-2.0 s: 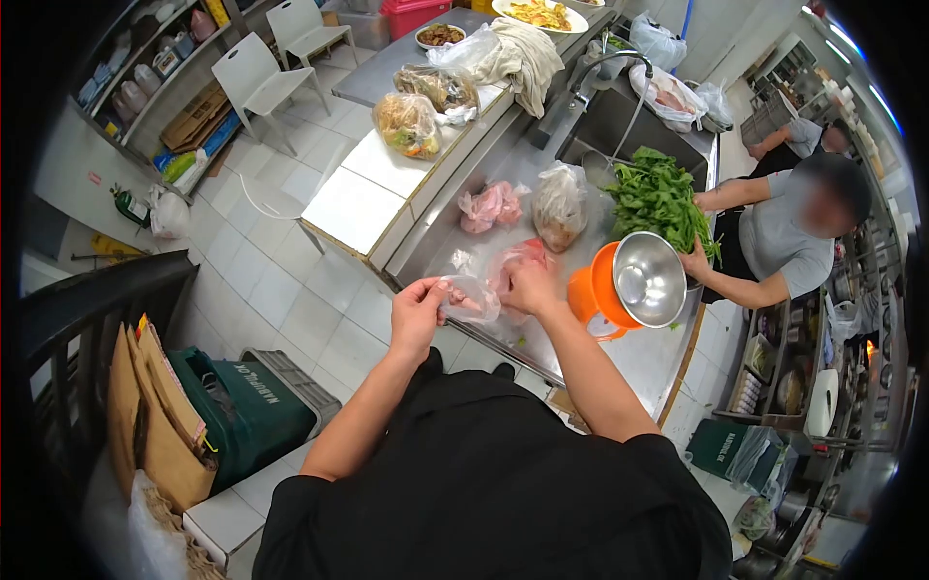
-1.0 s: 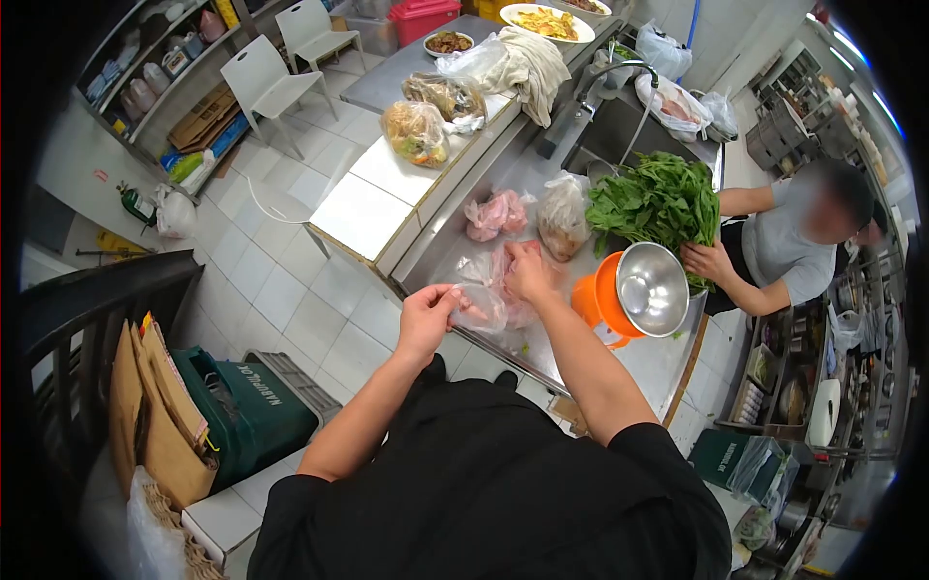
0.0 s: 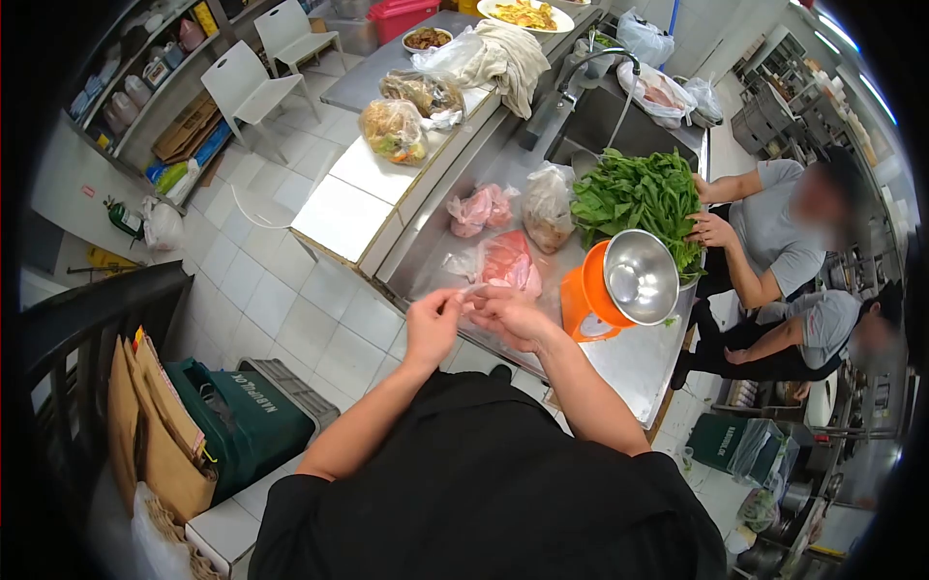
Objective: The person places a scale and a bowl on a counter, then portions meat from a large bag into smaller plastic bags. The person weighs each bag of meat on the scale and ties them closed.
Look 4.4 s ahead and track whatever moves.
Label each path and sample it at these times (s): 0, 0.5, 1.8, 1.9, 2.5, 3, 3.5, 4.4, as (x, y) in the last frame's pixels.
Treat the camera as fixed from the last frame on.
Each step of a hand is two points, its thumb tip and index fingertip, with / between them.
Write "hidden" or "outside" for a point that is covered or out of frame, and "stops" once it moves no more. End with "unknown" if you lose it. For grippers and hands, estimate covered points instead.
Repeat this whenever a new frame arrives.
small clear plastic portion bag: (489, 313) (465, 299) (688, 294) (665, 292) (660, 298) (666, 297) (660, 245) (481, 303)
left hand: (459, 290)/(464, 290) (441, 285)/(446, 285) (705, 232)/(700, 238) (689, 239)/(683, 244) (688, 252)/(678, 255) (668, 250)/(656, 246) (678, 269)/(667, 257) (468, 306)/(457, 302)
right hand: (478, 298)/(465, 293) (514, 265)/(525, 246) (716, 276)/(730, 240) (701, 289)/(712, 256) (693, 297)/(705, 266) (716, 310)/(736, 277) (669, 205)/(674, 213) (497, 307)/(501, 298)

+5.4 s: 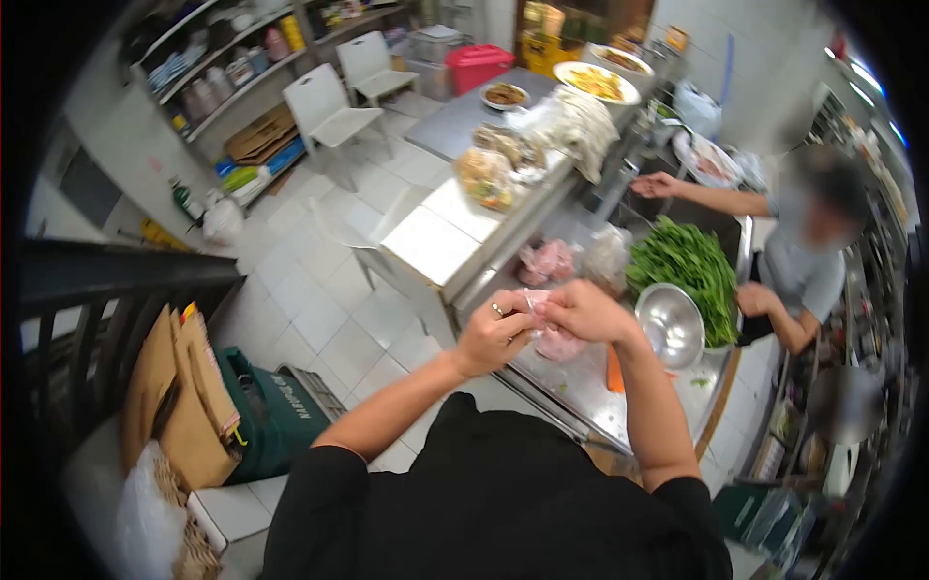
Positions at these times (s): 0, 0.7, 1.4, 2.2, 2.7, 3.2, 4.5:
small clear plastic portion bag: (546, 322) (516, 350) (514, 351) (521, 349) (525, 352) (521, 351) (536, 291)
left hand: (535, 325)/(537, 320) (513, 322)/(518, 322) (512, 322)/(515, 327) (517, 332)/(502, 314) (524, 331)/(524, 326) (520, 329)/(523, 335) (531, 294)/(527, 277)
right hand: (540, 303)/(557, 324) (511, 326)/(517, 328) (515, 328)/(510, 327) (524, 334)/(522, 334) (523, 335)/(526, 335) (522, 330)/(522, 331) (547, 280)/(547, 278)

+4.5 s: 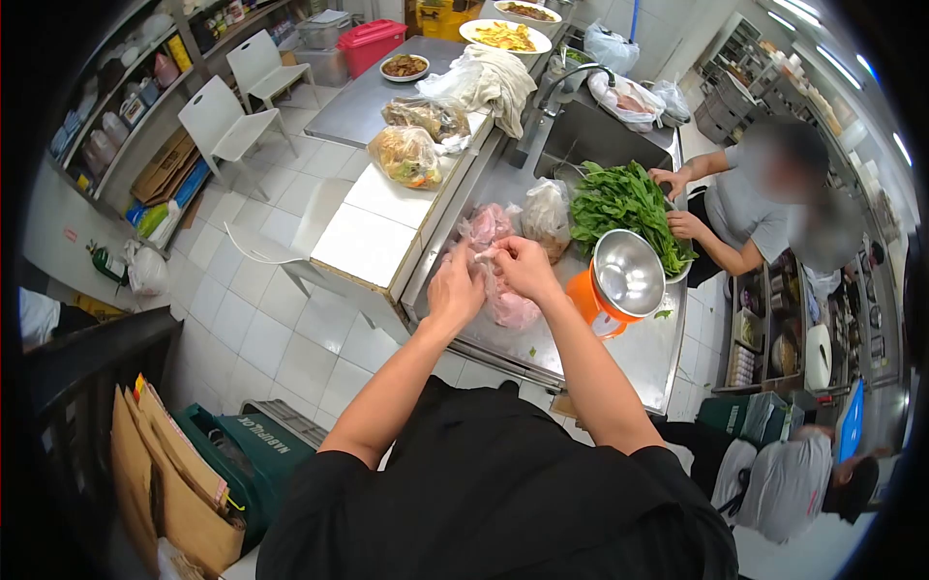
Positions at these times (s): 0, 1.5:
small clear plastic portion bag: (486, 265) (482, 232)
left hand: (482, 271)/(473, 253) (448, 364)/(445, 348)
right hand: (495, 252)/(493, 249) (465, 236)/(471, 227)

